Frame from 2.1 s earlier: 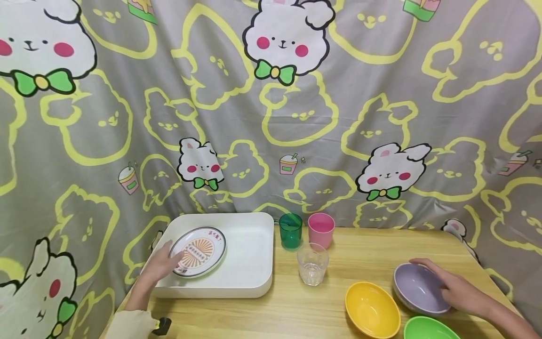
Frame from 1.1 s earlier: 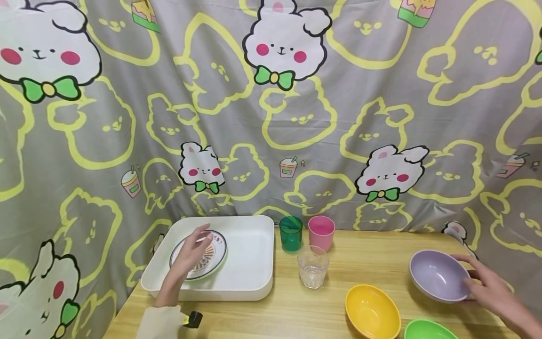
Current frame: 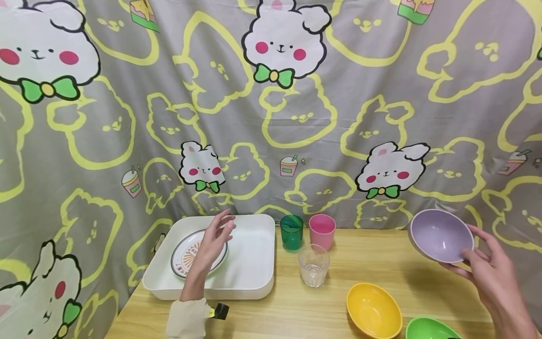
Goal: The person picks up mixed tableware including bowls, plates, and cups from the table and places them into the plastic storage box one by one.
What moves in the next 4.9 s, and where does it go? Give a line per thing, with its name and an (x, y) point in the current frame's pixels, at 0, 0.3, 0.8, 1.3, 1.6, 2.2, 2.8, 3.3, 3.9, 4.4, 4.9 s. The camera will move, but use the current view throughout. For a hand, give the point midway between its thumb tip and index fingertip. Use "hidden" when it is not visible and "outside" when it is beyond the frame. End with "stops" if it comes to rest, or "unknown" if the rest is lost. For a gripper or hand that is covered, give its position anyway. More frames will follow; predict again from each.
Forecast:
purple bowl: (441, 236) (439, 229) (434, 225) (415, 224) (408, 224) (393, 225) (369, 228) (349, 235) (327, 245) (321, 249) (317, 251)
left hand: (230, 217) (235, 213) (243, 210) (252, 213) (259, 215) (274, 221) (284, 225) (290, 227) (300, 233) (304, 238) (301, 239)
right hand: (466, 237) (465, 233) (460, 230) (440, 228) (433, 227) (417, 225) (392, 226) (370, 230) (346, 237) (338, 240) (335, 240)

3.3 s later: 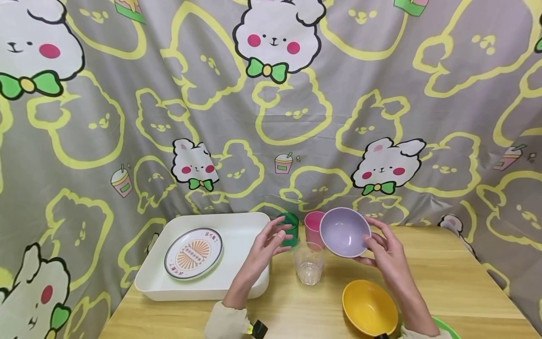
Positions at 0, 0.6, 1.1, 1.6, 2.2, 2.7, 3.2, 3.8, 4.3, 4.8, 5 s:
purple bowl: (345, 233) (322, 244) (315, 248) (310, 250) (285, 237) (258, 231) (239, 235) stops
left hand: (285, 226) (296, 231) (300, 237) (296, 238) (269, 230) (244, 228) (226, 233) (228, 237) (229, 240) (225, 236) (224, 231)
right hand: (365, 228) (342, 236) (334, 238) (331, 239) (337, 252) (346, 269) (351, 284) (361, 292) (365, 294) (373, 291) (377, 284)

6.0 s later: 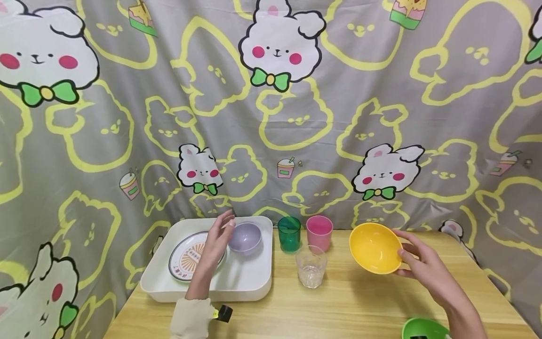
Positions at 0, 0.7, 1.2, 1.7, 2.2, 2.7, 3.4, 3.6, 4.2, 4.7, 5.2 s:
yellow bowl: (376, 249) (381, 228) (373, 223) (362, 224) (350, 227) (334, 234) (319, 243) (316, 244) (314, 246) (306, 243) (273, 231)
left hand: (232, 217) (244, 212) (252, 214) (267, 218) (278, 221) (290, 228) (297, 233) (299, 234) (298, 236) (289, 234) (256, 226)
right hand: (397, 242) (405, 227) (397, 222) (384, 224) (372, 226) (357, 231) (338, 237) (335, 238) (332, 240) (334, 238) (348, 247)

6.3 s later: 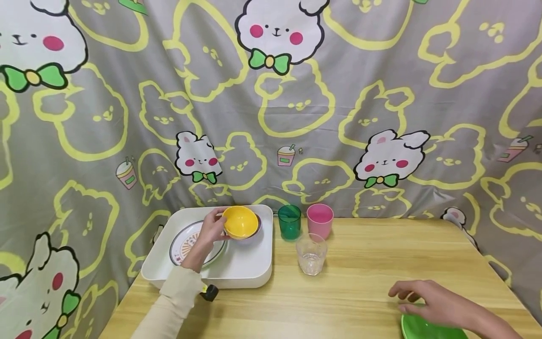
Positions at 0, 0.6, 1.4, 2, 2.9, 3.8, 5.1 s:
green bowl: (429, 327) (429, 326) (429, 326) (424, 298) (423, 261) (399, 226) (345, 228)
left hand: (226, 215) (227, 220) (227, 221) (219, 218) (225, 217) (242, 213) (274, 214)
right hand: (397, 306) (414, 312) (421, 309) (434, 273) (451, 245) (430, 222) (378, 221)

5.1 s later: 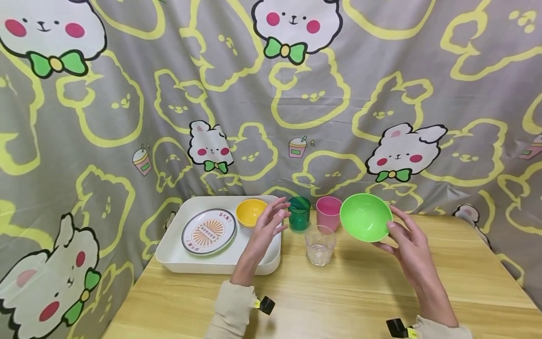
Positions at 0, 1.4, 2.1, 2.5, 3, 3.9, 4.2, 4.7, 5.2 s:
green bowl: (366, 218) (329, 234) (323, 233) (309, 223) (272, 212) (258, 213) stops
clear cup: (319, 246) (319, 246) (319, 246) (319, 246) (319, 246) (319, 246) (319, 246) (331, 247) (330, 247)
left hand: (285, 206) (312, 221) (307, 220) (290, 214) (256, 205) (240, 203) (240, 206) (240, 212) (240, 207)
right hand: (390, 216) (348, 224) (342, 225) (336, 226) (332, 235) (329, 243) stops

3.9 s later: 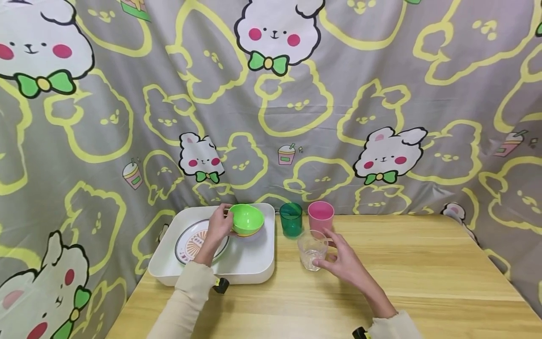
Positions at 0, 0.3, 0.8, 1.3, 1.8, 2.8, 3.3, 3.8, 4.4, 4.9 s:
clear cup: (313, 250) (313, 250) (311, 248) (312, 249) (310, 248) (320, 231) (327, 219) (322, 218) (313, 223) (305, 226)
left hand: (231, 211) (232, 214) (232, 220) (232, 215) (244, 205) (271, 209) (275, 211) (289, 213) (303, 220) (307, 225)
right hand: (320, 247) (318, 248) (317, 248) (317, 248) (316, 248) (332, 229) (341, 220) (339, 220) (327, 227) (320, 230)

